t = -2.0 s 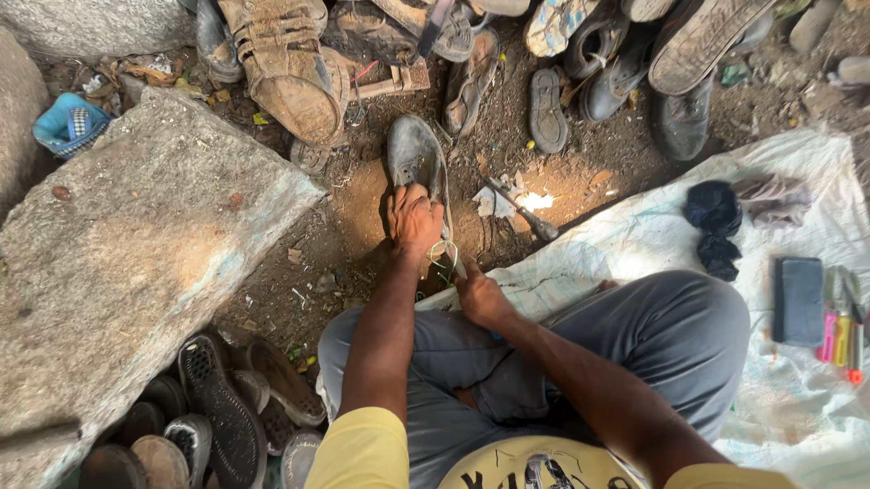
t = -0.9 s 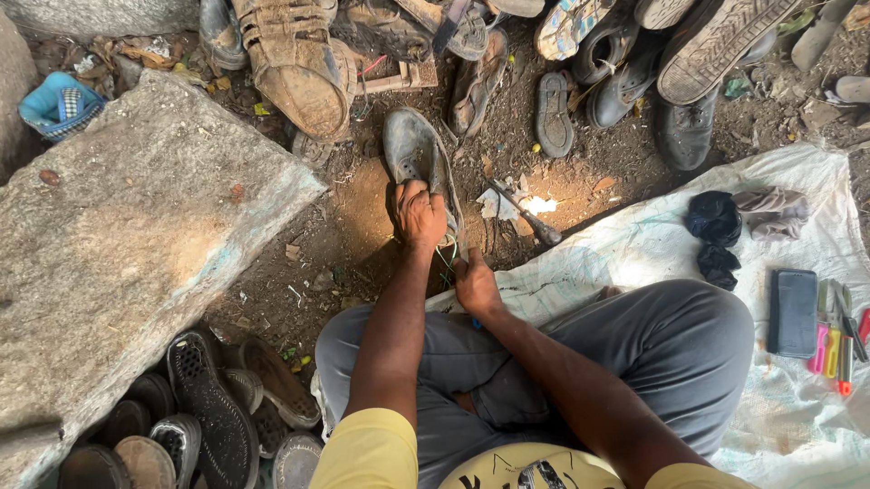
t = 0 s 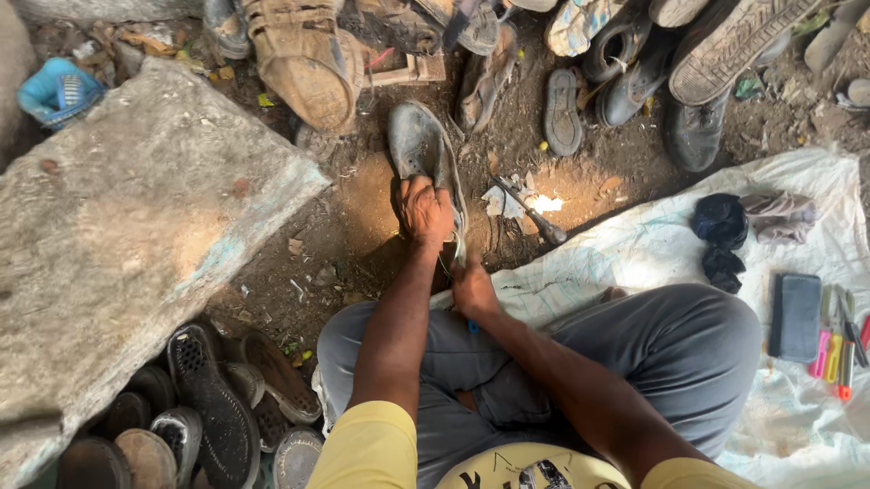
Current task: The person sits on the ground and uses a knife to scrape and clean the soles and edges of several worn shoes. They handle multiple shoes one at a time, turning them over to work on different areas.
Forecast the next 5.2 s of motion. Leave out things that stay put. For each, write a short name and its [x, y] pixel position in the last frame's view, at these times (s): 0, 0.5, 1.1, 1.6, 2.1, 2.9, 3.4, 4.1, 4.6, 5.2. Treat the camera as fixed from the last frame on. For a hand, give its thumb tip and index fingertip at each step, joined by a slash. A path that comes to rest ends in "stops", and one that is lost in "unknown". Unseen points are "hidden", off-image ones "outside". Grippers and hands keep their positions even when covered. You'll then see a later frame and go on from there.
knife with blue handle: [461, 261] [459, 277] [469, 269] [491, 256] [471, 249] [466, 251] [462, 264] [445, 285] [523, 237] [472, 226]
worn grey shoe: [426, 167] [426, 173] [428, 174] [408, 189] [411, 185] [410, 190] [415, 190] [404, 199] [403, 203] [396, 225]
left hand: [437, 192]/[434, 200] [437, 189]/[437, 198] [459, 224]/[458, 200] [461, 206]/[446, 203] [454, 201]/[446, 205] [446, 192]/[441, 200] [444, 185]/[440, 200] [446, 158]/[443, 197] [459, 231]/[436, 185] [441, 203]/[430, 193]
right hand: [456, 268]/[465, 262] [457, 283]/[467, 264] [462, 276]/[468, 280] [485, 266]/[484, 264] [467, 261]/[469, 252] [463, 253]/[465, 258] [457, 258]/[463, 252] [443, 296]/[443, 286] [508, 253]/[511, 244] [471, 232]/[473, 238]

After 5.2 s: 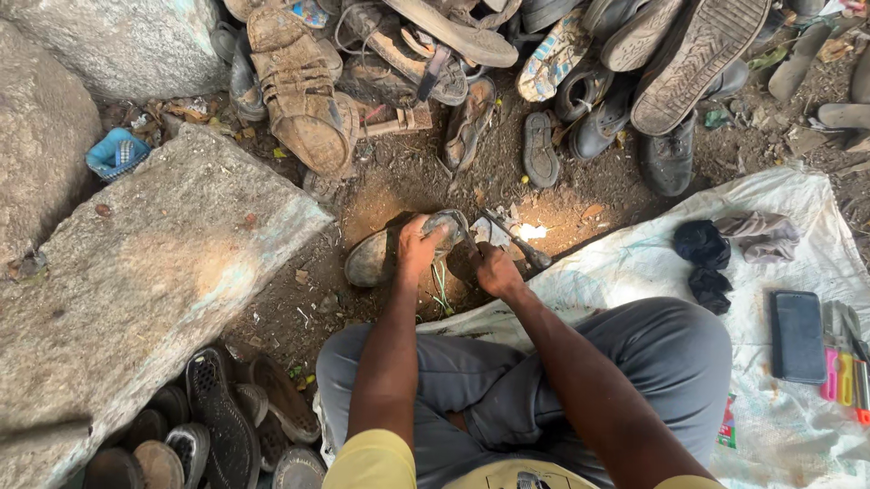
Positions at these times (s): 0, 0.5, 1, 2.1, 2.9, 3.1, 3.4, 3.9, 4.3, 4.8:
knife with blue handle: [476, 247] [470, 262] [464, 262] [461, 243] [449, 246] [449, 253] [450, 269] [455, 294] [456, 266] [455, 290]
worn grey shoe: [405, 247] [408, 245] [411, 244] [419, 241] [418, 237] [418, 240] [420, 243] [420, 247] [422, 243] [422, 241]
left hand: [445, 226]/[436, 218] [442, 218]/[431, 215] [433, 212]/[426, 209] [451, 224]/[394, 208] [431, 225]/[397, 199] [428, 224]/[395, 201] [426, 223]/[396, 201] [425, 223]/[397, 201] [443, 237]/[395, 203] [426, 231]/[397, 202]
right hand: [475, 253]/[478, 259] [467, 263]/[472, 265] [461, 260]/[464, 268] [455, 253]/[459, 241] [450, 250]/[451, 247] [452, 263]/[456, 263] [448, 264]/[452, 269] [455, 295]/[454, 291] [459, 267]/[459, 268] [459, 296]/[464, 301]

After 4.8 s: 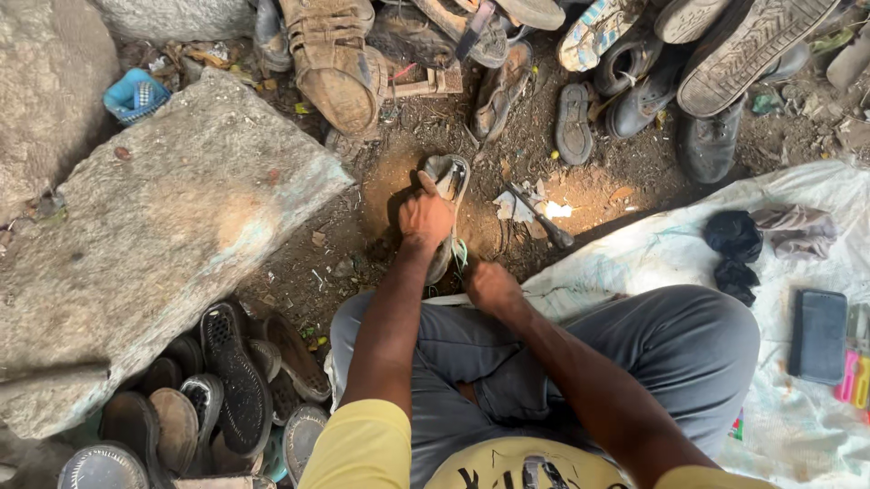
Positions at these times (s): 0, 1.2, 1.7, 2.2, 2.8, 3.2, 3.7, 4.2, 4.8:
knife with blue handle: [466, 266] [474, 271] [483, 262] [469, 277] [482, 263] [512, 236] [500, 233] [493, 233] [496, 241]
worn grey shoe: [436, 213] [436, 199] [430, 202] [426, 199] [427, 200] [433, 225] [432, 220] [433, 219] [448, 198]
left hand: [442, 203]/[413, 172] [420, 179]/[386, 172] [480, 212]/[468, 207] [481, 205]/[467, 205] [459, 241]/[464, 209] [471, 213]/[457, 201] [467, 199]/[455, 195] [463, 191]/[452, 192] [448, 169]/[441, 176]
right hand: [470, 272]/[474, 277] [480, 289]/[485, 288] [483, 272]/[485, 262] [473, 294]/[480, 289] [482, 266]/[496, 279] [525, 236]/[523, 244] [501, 248]/[507, 257] [496, 247]/[502, 237] [493, 253]/[508, 237]

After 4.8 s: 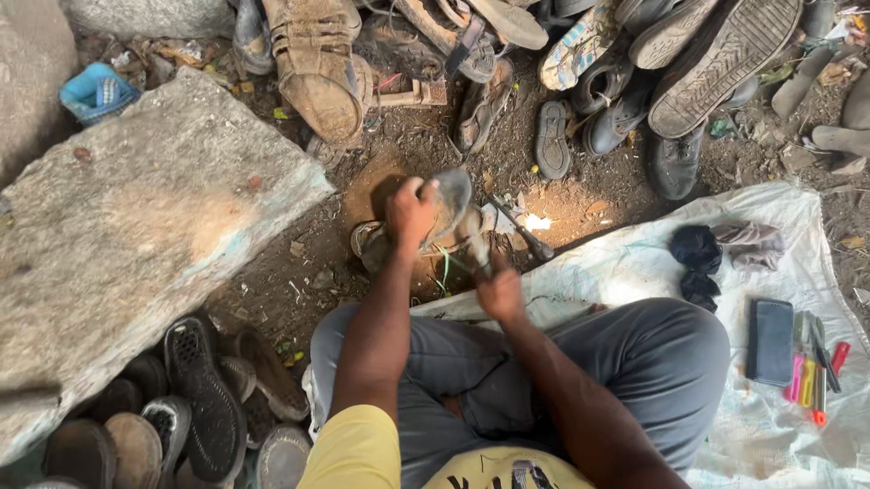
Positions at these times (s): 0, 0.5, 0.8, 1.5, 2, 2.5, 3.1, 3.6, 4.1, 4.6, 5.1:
knife with blue handle: [480, 254] [668, 138] [850, 151] [571, 167] hidden hidden [529, 168] [520, 186] [539, 170] [688, 105] [662, 85]
worn grey shoe: [432, 211] [592, 149] hidden hidden hidden hidden hidden hidden hidden hidden hidden
tan shoe sole: hidden [429, 226] [433, 230] outside outside outside outside hidden hidden hidden hidden
small child's shoe with grey sole and red lining: [552, 140] [552, 140] [552, 140] [552, 140] [552, 140] [552, 140] [552, 140] [552, 140] [552, 140] [552, 140] [537, 106]
left hand: [433, 182]/[425, 189] [384, 222]/[371, 199] [402, 247]/[395, 211] outside outside outside outside outside outside [523, 194]/[509, 178] [528, 139]/[517, 138]
right hand: [478, 267]/[492, 250] [594, 159]/[595, 152] [775, 137]/[793, 134] [551, 184]/[554, 171] [525, 164]/[526, 171] [519, 177]/[523, 178] [507, 187]/[518, 189] [508, 219]/[517, 196] [530, 208]/[546, 179] [649, 133]/[664, 120] [632, 115]/[640, 104]

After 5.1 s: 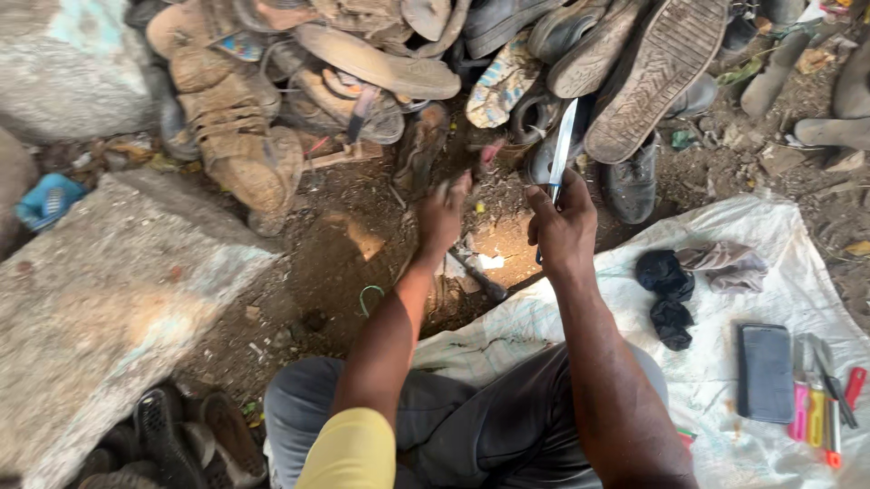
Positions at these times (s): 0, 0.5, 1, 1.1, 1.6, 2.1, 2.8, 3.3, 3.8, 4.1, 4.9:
knife with blue handle: [560, 156] [477, 211] [442, 253] [440, 253] [427, 251] [412, 255] [415, 259] [419, 271] [411, 278] [415, 270] [408, 284]
small child's shoe with grey sole and red lining: [469, 160] [368, 245] [371, 242] [372, 239] [382, 244] [383, 248] [383, 245] [390, 248] [384, 247] [384, 246] [378, 242]
left hand: [463, 195]/[456, 191] [370, 263]/[345, 255] [391, 261]/[356, 240] [390, 257]/[361, 239] [390, 248]/[381, 248] [388, 247]/[379, 247] [389, 247]/[379, 245] [389, 247]/[383, 248] [378, 243]/[373, 236] [378, 243]/[376, 238] [382, 287]/[380, 271]
right hand: [531, 190]/[544, 174] [480, 238]/[483, 224] [454, 270]/[455, 256] [454, 270]/[453, 252] [440, 267]/[445, 254] [414, 262]/[421, 260] [423, 268]/[436, 276] [430, 286]/[440, 295] [418, 297]/[424, 289] [427, 283]/[433, 289] [410, 297]/[414, 284]

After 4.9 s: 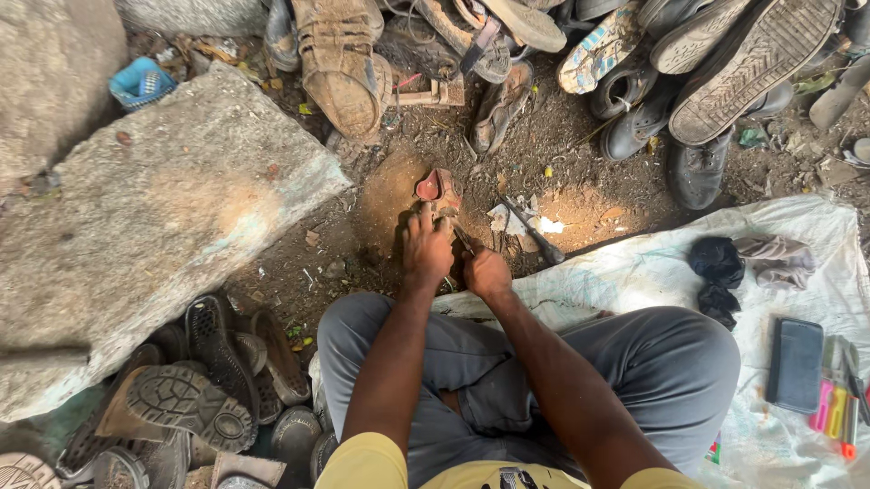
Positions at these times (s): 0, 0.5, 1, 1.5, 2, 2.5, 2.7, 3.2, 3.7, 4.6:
knife with blue handle: [465, 242] [464, 244] [463, 245] [463, 250] [454, 253] [456, 253] [457, 248] [475, 253] [485, 220] [499, 211]
small child's shoe with grey sole and red lining: [436, 201] [439, 204] [441, 203] [446, 205] [442, 200] [443, 200] [441, 195] [442, 200] [451, 212] [465, 234]
left hand: [443, 239]/[442, 224] [438, 237]/[434, 230] [434, 229]/[434, 227] [434, 229]/[435, 228] [443, 228]/[439, 222] [443, 230]/[438, 215] [439, 226]/[433, 212] [420, 201]/[415, 203] [429, 217]/[432, 215] [475, 259]/[474, 253]
right hand: [466, 254]/[469, 243] [463, 251]/[466, 236] [463, 258]/[466, 249] [464, 264]/[466, 259] [457, 269]/[461, 265] [463, 272]/[467, 265] [461, 262]/[464, 260] [484, 269]/[494, 264] [483, 240]/[481, 231] [497, 236]/[508, 214]

